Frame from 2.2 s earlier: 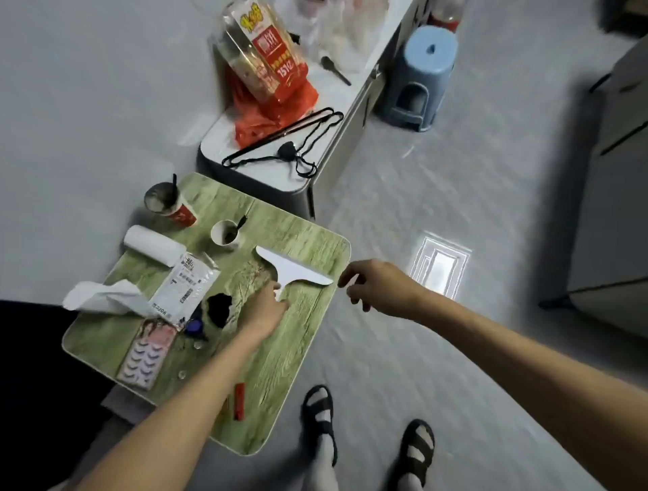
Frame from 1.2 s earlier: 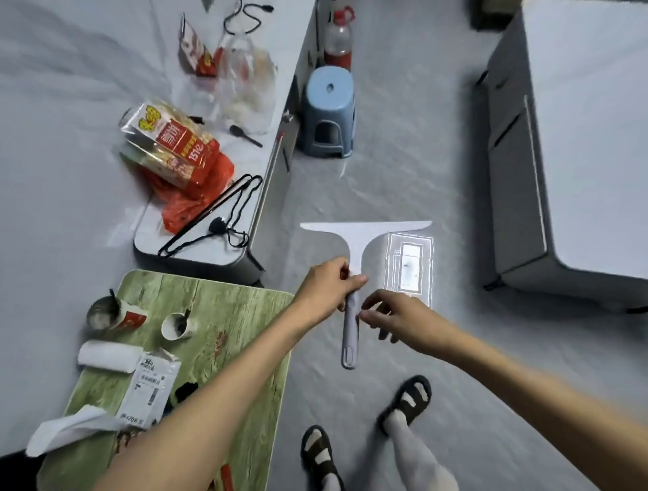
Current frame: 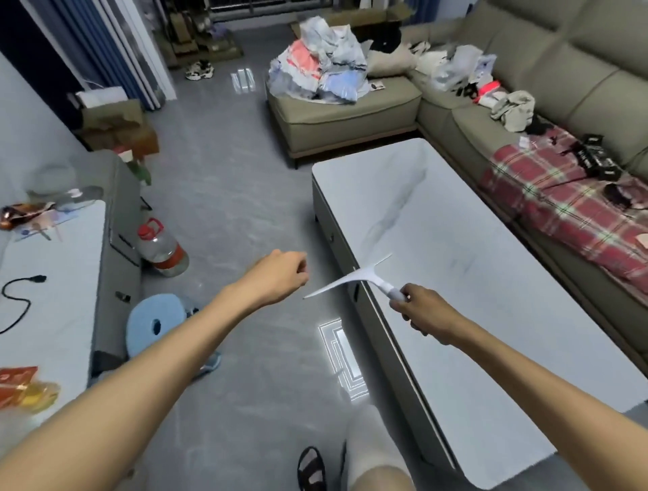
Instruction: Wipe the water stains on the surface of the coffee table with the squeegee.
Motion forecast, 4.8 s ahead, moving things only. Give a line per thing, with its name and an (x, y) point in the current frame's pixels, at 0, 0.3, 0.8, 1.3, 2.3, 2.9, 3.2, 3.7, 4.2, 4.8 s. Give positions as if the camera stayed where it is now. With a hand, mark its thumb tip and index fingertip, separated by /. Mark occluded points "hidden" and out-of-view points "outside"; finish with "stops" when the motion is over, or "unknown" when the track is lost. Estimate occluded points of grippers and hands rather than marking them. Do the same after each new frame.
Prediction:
white squeegee: (373, 278) (362, 217) (343, 144) (316, 158) (362, 177) (332, 168) (371, 176) (329, 160) (391, 168) (358, 155)
left hand: (301, 275)/(301, 278) (302, 202)/(307, 204) (295, 136)/(302, 140) (310, 152)/(308, 153) (320, 168)/(321, 168) (318, 164)/(318, 162) (326, 165)/(327, 164) (320, 154)/(320, 152) (346, 166)/(347, 164) (342, 152)/(344, 148)
right hand: (394, 301)/(400, 310) (376, 218)/(383, 233) (348, 142)/(355, 156) (323, 155)/(327, 164) (367, 175)/(368, 181) (341, 167)/(342, 176) (376, 174)/(379, 185) (338, 158)/(340, 167) (398, 165)/(400, 176) (366, 154)/(367, 161)

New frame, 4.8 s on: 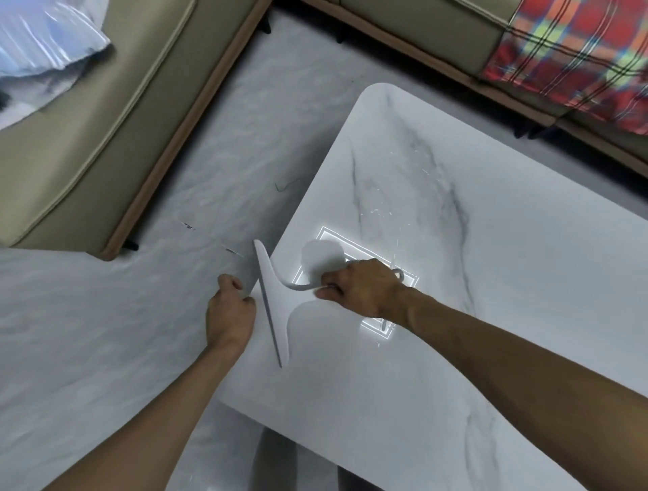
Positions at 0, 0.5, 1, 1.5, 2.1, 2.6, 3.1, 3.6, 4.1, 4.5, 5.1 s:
white squeegee: (298, 298) (438, 217) (406, 125) (473, 135) (522, 256) (531, 239) (523, 184) (457, 291) (521, 183) (449, 279) (409, 388)
left hand: (242, 299)/(239, 289) (330, 257)/(300, 216) (337, 266)/(303, 214) (338, 266)/(301, 215) (337, 264)/(302, 213) (329, 275)/(318, 232) (333, 289)/(317, 245) (329, 280)/(311, 246) (324, 291)/(317, 253) (310, 329)/(302, 289) (279, 359)/(278, 364)
right hand: (319, 288)/(328, 286) (464, 215)/(470, 236) (423, 145)/(421, 131) (488, 156)/(486, 140) (551, 282)/(545, 259) (537, 272)/(534, 253) (526, 208)/(522, 197) (495, 337)/(476, 297) (532, 207)/(521, 193) (475, 319)/(461, 289) (431, 411)/(412, 378)

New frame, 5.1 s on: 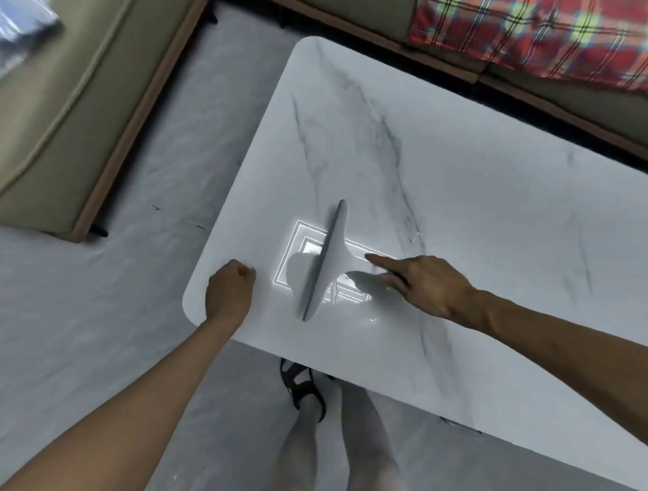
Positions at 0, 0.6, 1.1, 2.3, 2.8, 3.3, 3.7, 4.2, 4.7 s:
white squeegee: (353, 263) (355, 300) (322, 341) (274, 305) (455, 303) (381, 361) (479, 362) (454, 377) (446, 390)
left hand: (243, 267)/(244, 276) (261, 310)/(257, 306) (266, 316)/(267, 301) (225, 310)/(221, 308) (314, 314)/(311, 295) (324, 345)/(318, 312) (351, 355)/(338, 320) (359, 353)/(354, 329) (358, 335)/(345, 317)
right hand: (372, 276)/(355, 257) (391, 309)/(374, 292) (344, 344)/(328, 329) (297, 304)/(284, 294) (488, 314)/(475, 300) (409, 365)/(390, 351) (513, 369)/(493, 349) (488, 375)/(466, 364) (473, 385)/(450, 373)

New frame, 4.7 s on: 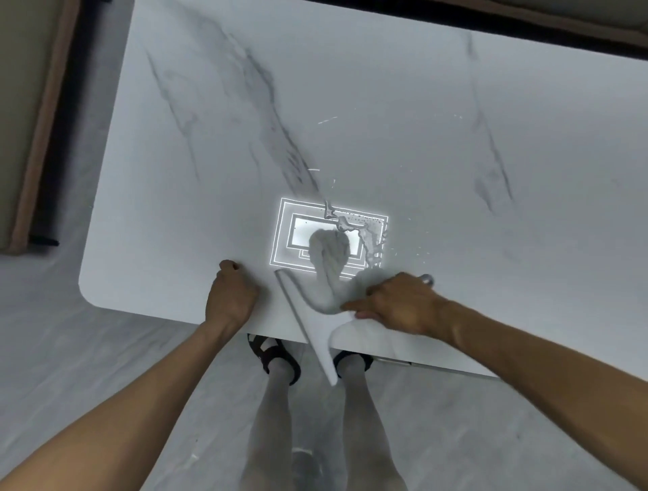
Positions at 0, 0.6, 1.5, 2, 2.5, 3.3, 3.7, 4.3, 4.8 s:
white squeegee: (332, 321) (401, 232) (304, 232) (332, 192) (304, 158) (343, 6) (426, 106) (436, 61) (498, 22)
left hand: (248, 284)/(236, 269) (268, 298)/(261, 280) (229, 271)/(227, 268) (233, 197)/(235, 204) (262, 191)/(245, 174) (327, 181)/(282, 131) (328, 179)/(283, 127) (328, 185)/(282, 131) (328, 185)/(284, 132)
right hand: (355, 311)/(342, 304) (433, 229)/(421, 224) (335, 218)/(327, 217) (362, 179)/(346, 176) (335, 141)/(325, 145) (365, 29)/(359, 14) (460, 119)/(445, 102) (455, 92)/(452, 73) (503, 39)/(489, 42)

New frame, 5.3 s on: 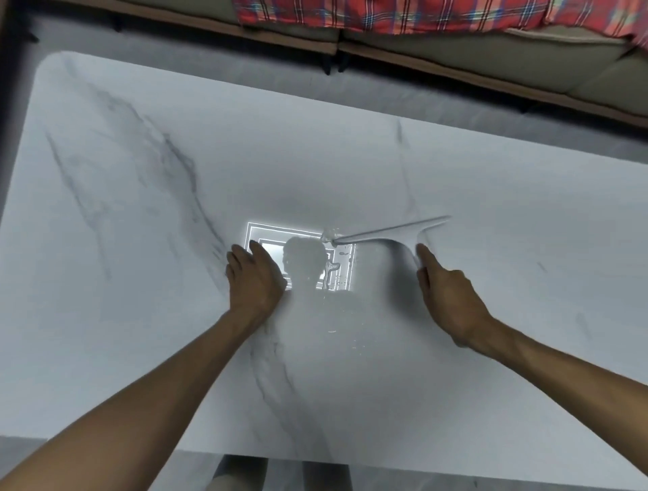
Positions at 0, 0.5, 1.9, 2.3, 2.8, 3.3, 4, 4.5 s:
white squeegee: (410, 240) (386, 156) (427, 195) (419, 189) (339, 248) (342, 294) (375, 341) (226, 437)
left hand: (266, 273)/(253, 250) (251, 282)/(246, 262) (255, 309)/(239, 294) (270, 334)/(259, 314) (251, 361)/(238, 334) (219, 382)/(226, 386) (199, 413)/(200, 409) (179, 441)/(178, 432)
right hand: (423, 263)/(422, 238) (392, 181)/(394, 162) (448, 218)/(440, 200) (443, 211)/(433, 188) (370, 273)/(354, 250) (378, 304)/(356, 284) (413, 357)/(389, 331) (258, 433)/(238, 416)

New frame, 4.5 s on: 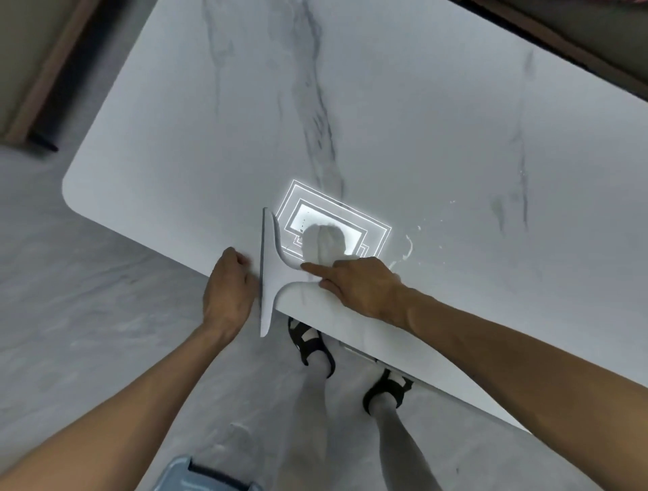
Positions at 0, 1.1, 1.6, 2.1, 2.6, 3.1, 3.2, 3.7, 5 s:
white squeegee: (291, 274) (426, 329) (437, 366) (554, 330) (390, 358) (531, 292) (544, 297) (372, 312) (600, 198)
left hand: (243, 270)/(244, 263) (347, 327)/(346, 339) (365, 328)/(367, 339) (381, 342)/(376, 329) (338, 326)/(339, 325) (354, 329)/(349, 315) (347, 322)/(346, 311) (323, 298)/(322, 288) (452, 251)/(442, 241)
right hand: (322, 280)/(304, 263) (474, 331)/(450, 316) (468, 367)/(448, 350) (604, 335)/(579, 320) (421, 354)/(402, 338) (576, 308)/(560, 297) (589, 312)/(573, 300) (405, 298)/(411, 293) (639, 224)/(620, 201)

